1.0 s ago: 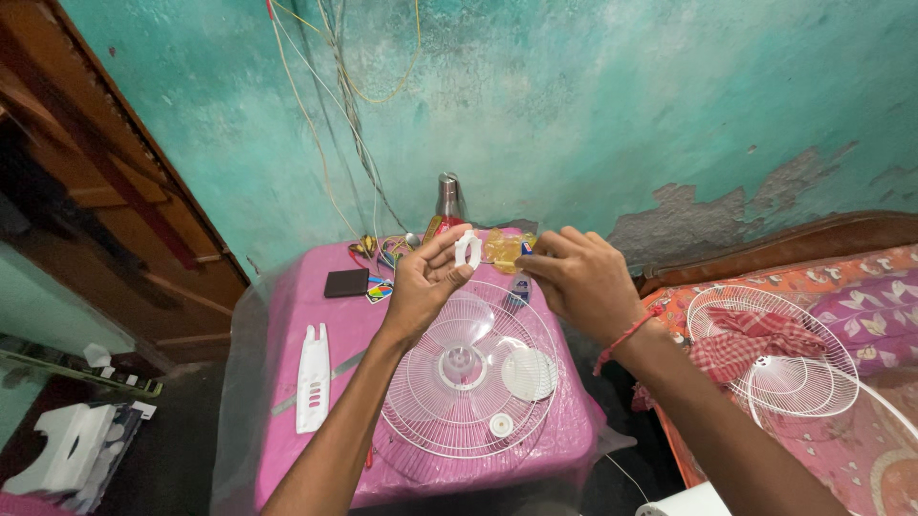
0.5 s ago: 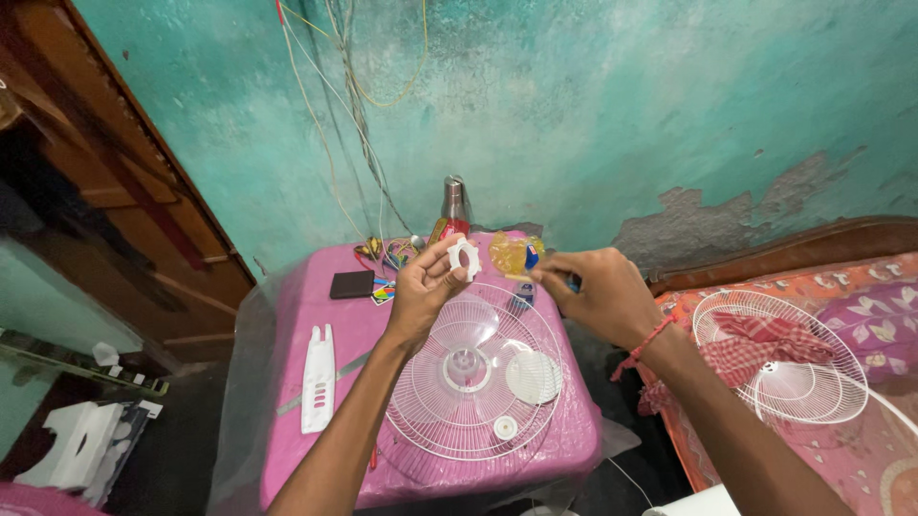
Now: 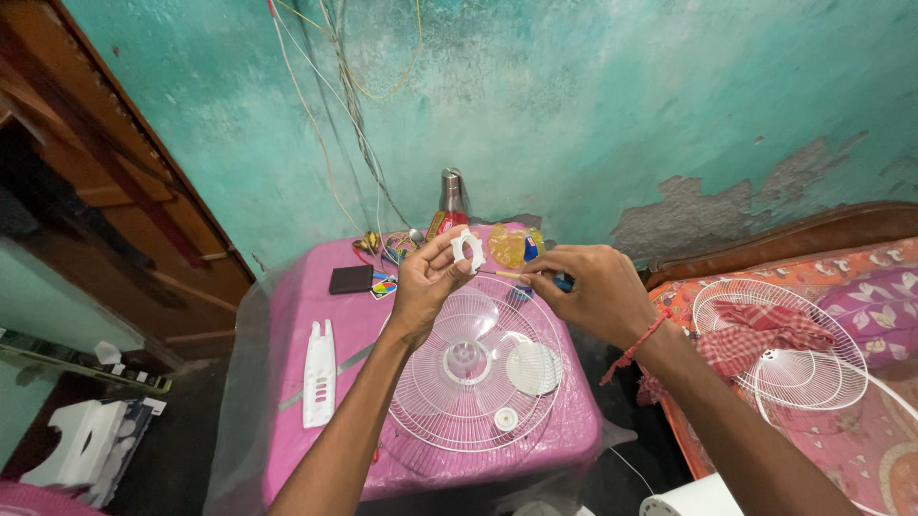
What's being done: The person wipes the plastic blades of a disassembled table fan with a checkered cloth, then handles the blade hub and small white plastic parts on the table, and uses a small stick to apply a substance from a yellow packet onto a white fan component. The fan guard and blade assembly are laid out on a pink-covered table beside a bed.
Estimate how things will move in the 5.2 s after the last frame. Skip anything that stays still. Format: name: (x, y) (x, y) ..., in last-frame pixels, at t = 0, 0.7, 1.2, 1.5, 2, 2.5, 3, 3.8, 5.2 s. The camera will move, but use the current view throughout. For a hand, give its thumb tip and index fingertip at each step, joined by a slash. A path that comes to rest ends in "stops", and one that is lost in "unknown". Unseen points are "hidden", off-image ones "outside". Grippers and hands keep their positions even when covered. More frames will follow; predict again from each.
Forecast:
white plastic fan lock nut: (468, 251) (474, 258) (475, 263) (474, 266) (473, 265) (460, 258) (445, 245) (403, 230) (445, 227)
thin yellowish stick tool with blue handle: (528, 277) (518, 284) (522, 276) (521, 279) (512, 280) (505, 254) (480, 236) (433, 219) (478, 224)
left hand: (468, 260)/(463, 227) (479, 276)/(470, 234) (477, 273)/(474, 241) (478, 280)/(474, 244) (478, 284)/(472, 242) (464, 275)/(460, 236) (450, 265)/(447, 222) (400, 237)/(405, 212) (425, 222)/(449, 231)
right hand: (526, 281)/(525, 269) (532, 282)/(529, 278) (525, 284)/(523, 266) (525, 288)/(523, 272) (524, 277)/(519, 273) (511, 259)/(516, 249) (481, 240)/(483, 233) (432, 221)/(439, 215) (483, 229)/(485, 223)

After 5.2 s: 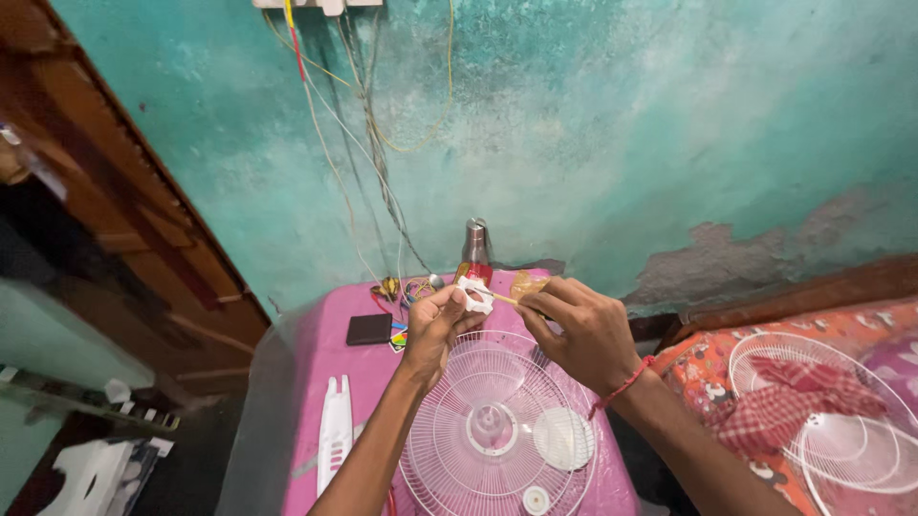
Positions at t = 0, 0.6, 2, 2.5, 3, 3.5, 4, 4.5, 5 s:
white plastic fan lock nut: (475, 295) (497, 318) (504, 331) (486, 328) (459, 318) (450, 308) (449, 311) (432, 311) (440, 307)
thin yellowish stick tool with blue handle: (516, 304) (555, 330) (559, 348) (532, 343) (498, 328) (489, 315) (475, 316) (465, 315) (464, 312)
left hand: (455, 292)/(478, 297) (475, 310)/(502, 312) (477, 318)/(508, 328) (457, 312)/(490, 323) (433, 299)/(473, 313) (422, 289)/(460, 306) (420, 291)/(457, 306) (404, 291)/(445, 309) (413, 287)/(449, 302)
right hand: (521, 311)/(524, 304) (562, 344)/(563, 334) (566, 362)/(569, 354) (539, 358)/(543, 348) (505, 343)/(504, 332) (496, 324)/(499, 317) (482, 326)/(484, 320) (468, 326)/(471, 318) (465, 319)/(470, 314)

